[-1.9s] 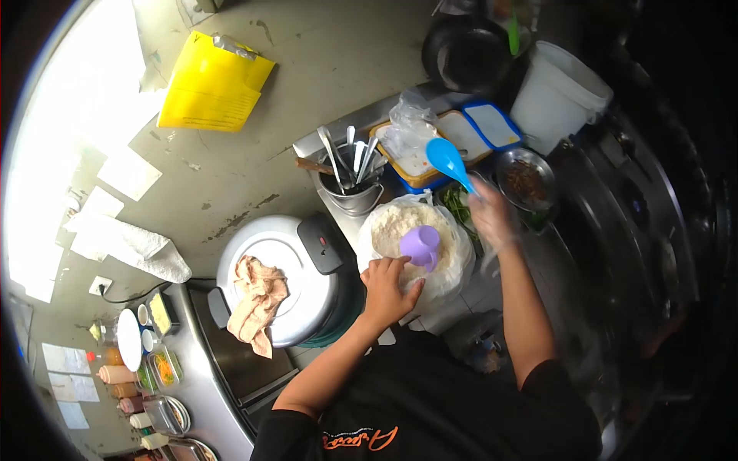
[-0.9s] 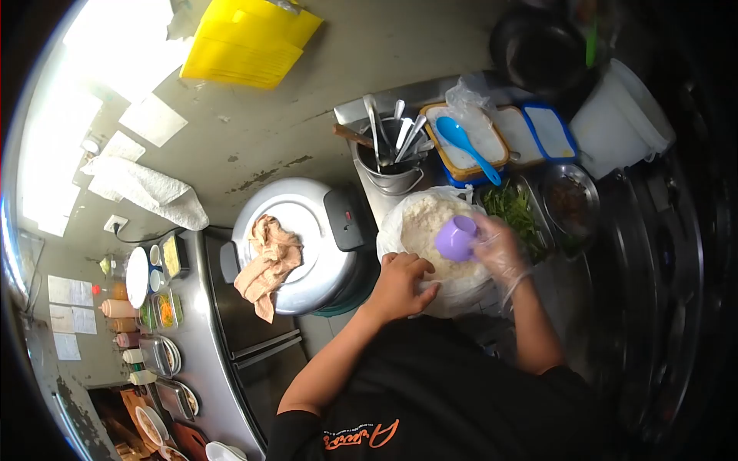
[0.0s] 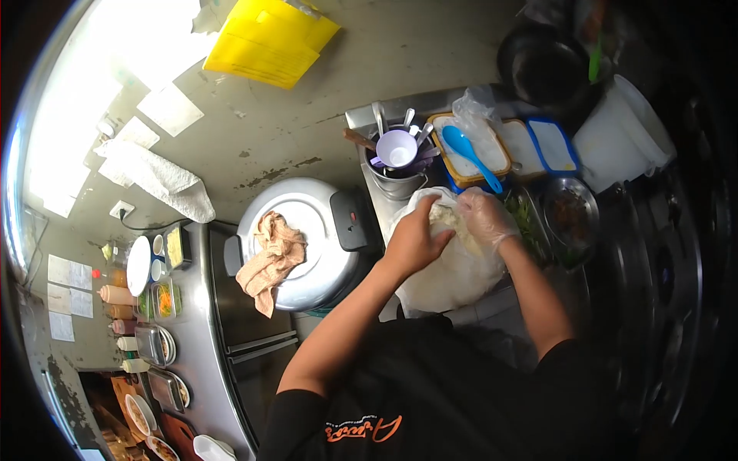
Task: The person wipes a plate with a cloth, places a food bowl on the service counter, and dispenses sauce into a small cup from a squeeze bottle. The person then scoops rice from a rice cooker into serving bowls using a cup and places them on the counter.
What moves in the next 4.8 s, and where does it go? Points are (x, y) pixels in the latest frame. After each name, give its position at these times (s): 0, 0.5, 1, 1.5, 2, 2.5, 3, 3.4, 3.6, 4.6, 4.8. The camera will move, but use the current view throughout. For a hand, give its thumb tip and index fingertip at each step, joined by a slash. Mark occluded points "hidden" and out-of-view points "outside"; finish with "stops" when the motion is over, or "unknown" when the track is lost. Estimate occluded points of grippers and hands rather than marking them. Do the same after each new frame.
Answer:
white plastic rice bag: (446, 254) (438, 249) (486, 218) (489, 222) (540, 327) (295, 287) (242, 229) (304, 257) (317, 262) (259, 225) (264, 240)
peach cloth: (271, 258) (271, 258) (262, 264) (184, 342) (187, 337) stops
silver rice cooker lid: (299, 243) (299, 243) (299, 243) (299, 243) (228, 208) (235, 179) stops
left hand: (444, 234)/(438, 217) (478, 232)/(481, 216) (285, 250)/(259, 238) (190, 298)/(175, 305) (177, 225)/(180, 223) (218, 212)/(236, 213) (232, 222)/(240, 224) (286, 244)/(286, 246) (293, 249)/(292, 251) (263, 226)/(264, 228) (247, 207)/(253, 213)
right hand: (462, 207)/(463, 208) (430, 267)/(459, 215) (492, 218)/(527, 186) (511, 204)/(549, 194) (608, 311)/(632, 314) (299, 225)/(312, 208) (242, 209)/(243, 204) (309, 253)/(321, 247) (310, 223)/(321, 221) (227, 183)/(244, 201) (249, 221)/(256, 202)

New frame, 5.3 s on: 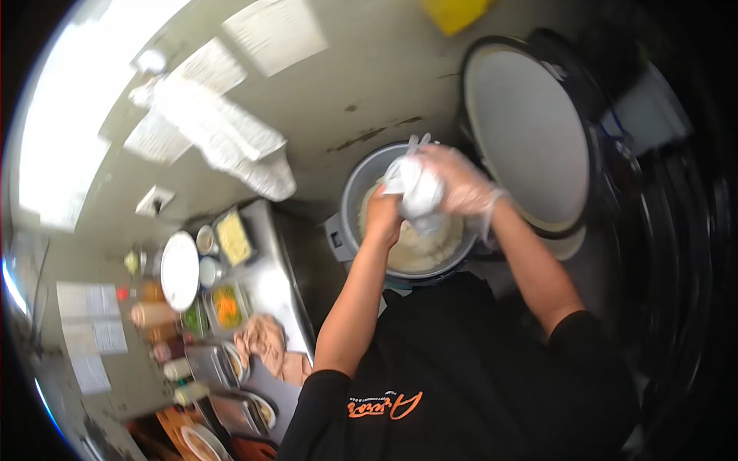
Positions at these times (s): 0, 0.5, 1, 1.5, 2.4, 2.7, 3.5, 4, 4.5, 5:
blue plastic rice paddle: (566, 117) (566, 117) (566, 117) (538, 88) (506, 127) (414, 195) (413, 195) hidden hidden hidden
purple plastic measuring cup: (521, 112) (521, 112) (521, 112) (521, 112) (482, 169) (422, 225) (330, 342) (377, 280) hidden hidden
white plastic rice bag: (415, 190) (587, 309) hidden hidden hidden hidden hidden hidden hidden hidden
silver rice cooker lid: (528, 136) (528, 136) (573, 138) (426, 186) (505, 117) stops
left hand: (404, 193)/(404, 179) (483, 224)/(484, 214) (605, 181)/(597, 106) (436, 244)/(361, 234) (490, 230)/(461, 198) (406, 281)/(400, 278) (337, 358)/(353, 356) (380, 330)/(377, 324) outside outside
right hand: (423, 183)/(413, 171) (594, 331)/(607, 322) (595, 185)/(604, 170) (555, 106)/(552, 97) (508, 169)/(500, 152) (427, 222)/(418, 217) (418, 194)/(414, 191) (414, 182)/(410, 175) (322, 417)/(322, 408) (305, 442)/(306, 433)

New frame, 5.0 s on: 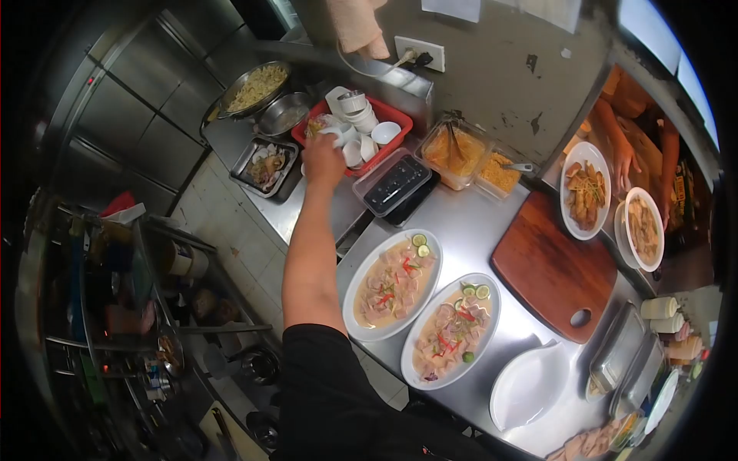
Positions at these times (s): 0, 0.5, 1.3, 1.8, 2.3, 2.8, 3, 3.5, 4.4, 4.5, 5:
small white sauce cup: (352, 103) (352, 99) (378, 107) (656, 327) (652, 300) (628, 294) (626, 294) (611, 290) stops
red sauce squeeze bottle: (678, 336) (678, 336) (678, 336) (678, 330) (691, 350) (657, 311) (644, 303) (633, 295) stops
left hand: (337, 148)/(332, 136) (368, 103)/(332, 95) (391, 113)/(368, 100) (649, 343)/(659, 312) (647, 311)/(653, 288) (625, 302)/(632, 271) (626, 295)/(632, 283) (613, 283)/(614, 280) (608, 281)/(608, 279) stops
right hand: (551, 404)/(550, 403) (552, 405)/(552, 406) (636, 427)/(627, 428) (671, 329)/(678, 328) (687, 346)/(694, 344) (651, 322)/(664, 298) (641, 311)/(648, 290) (633, 299)/(633, 284) (636, 296)/(635, 292) (638, 295)/(637, 293) (640, 302)/(636, 293)

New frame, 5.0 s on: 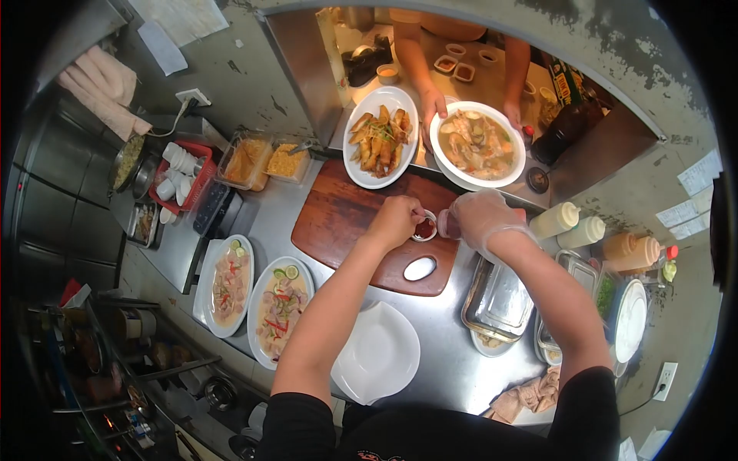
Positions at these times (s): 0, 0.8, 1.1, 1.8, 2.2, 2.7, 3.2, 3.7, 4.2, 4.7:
peach cloth: (527, 394) (527, 394) (527, 394) (527, 394) (527, 394) (549, 396) (566, 403) (553, 392) stops
small white sauce cup: (423, 226) (436, 227) (437, 212) (468, 154) (451, 155) stops
red sauce squeeze bottle: (475, 221) (595, 258) (632, 240) (601, 234) stops
left hand: (420, 218)/(421, 215) (446, 253)/(439, 209) (448, 224)/(441, 194) (528, 226)/(527, 192) (490, 460)/(513, 440) (540, 411)/(546, 404) (561, 414)/(575, 401) (539, 450)/(552, 439) outside outside
right hand: (474, 227)/(466, 219) (592, 268)/(615, 237) (625, 236)/(644, 233) (625, 295)/(642, 282) outside outside outside outside outside outside

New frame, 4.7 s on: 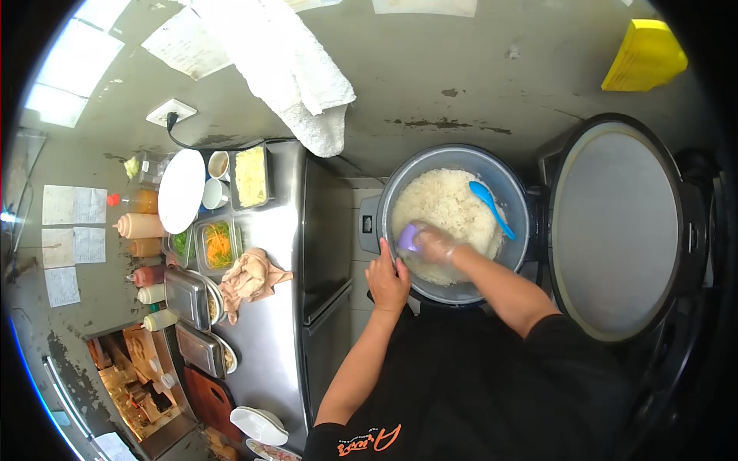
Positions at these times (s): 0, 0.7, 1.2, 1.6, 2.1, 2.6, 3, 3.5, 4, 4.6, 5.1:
blue plastic rice paddle: (490, 206) (490, 206) (490, 206) (468, 193) (416, 197) (407, 222) (406, 224) (402, 221) (409, 228) (426, 268) (426, 268)
purple plastic measuring cup: (411, 239) (435, 226) (457, 193) (489, 230) (489, 226) (447, 199) stops
left hand: (400, 263)/(383, 239) (399, 263)/(381, 240) (406, 259)/(392, 235) (473, 201)/(474, 189) (418, 206)/(420, 196) (405, 239)/(409, 227) (401, 235)/(404, 225) (398, 232)/(400, 220) (412, 256)/(424, 227) (401, 280)/(400, 257) (539, 291)/(561, 272)
right hand: (422, 238)/(416, 234) (440, 228)/(433, 218) (460, 209)/(456, 205) (485, 243)/(490, 238) (471, 234)/(467, 226) (466, 201)/(468, 196) (469, 184)/(480, 179) (462, 184)/(471, 173) (471, 210)/(474, 194) (515, 244)/(505, 218) (510, 210)/(512, 198)

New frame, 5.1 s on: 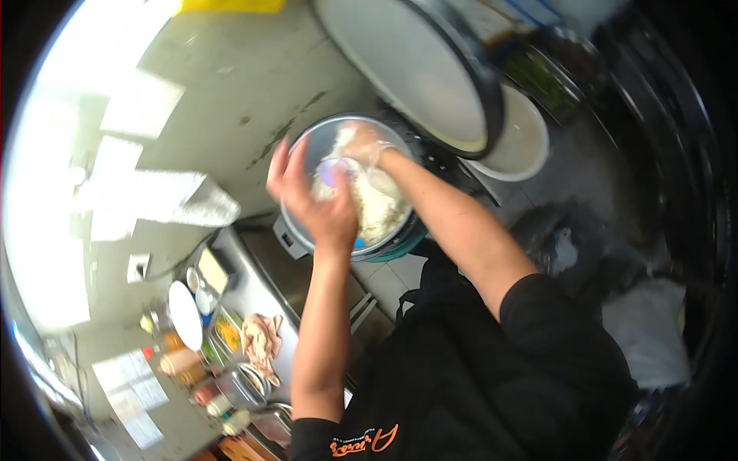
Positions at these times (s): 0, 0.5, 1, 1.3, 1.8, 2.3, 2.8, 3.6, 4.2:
blue plastic rice paddle: (359, 243) (359, 243) (322, 220) (306, 187) (322, 180) stops
purple plastic measuring cup: (333, 173) (333, 173) (322, 161) (350, 194) (333, 192) (345, 179) (320, 211) stops
peach cloth: (262, 342) (262, 342) (262, 342) (262, 342) (262, 342) (262, 342) (262, 352) (300, 384) (347, 373)
white leaf-shaped serving bowl: (339, 454) (339, 454) (339, 454) (339, 454) (339, 454) outside outside (254, 436) (281, 400)
left hand: (335, 165)/(305, 139) (245, 145)/(219, 130) (344, 229)/(345, 233) (304, 211)/(306, 214) (295, 265)/(292, 266) (382, 460)/(397, 457) outside (291, 427)/(290, 422) (304, 399)/(306, 392)
right hand: (341, 139)/(339, 130) (376, 163)/(372, 153) (325, 167)/(333, 166) (355, 193)/(346, 185) (338, 195)/(336, 190) (347, 180)/(341, 176) (257, 353)/(247, 344) (305, 415)/(290, 420) (324, 401)/(326, 396)

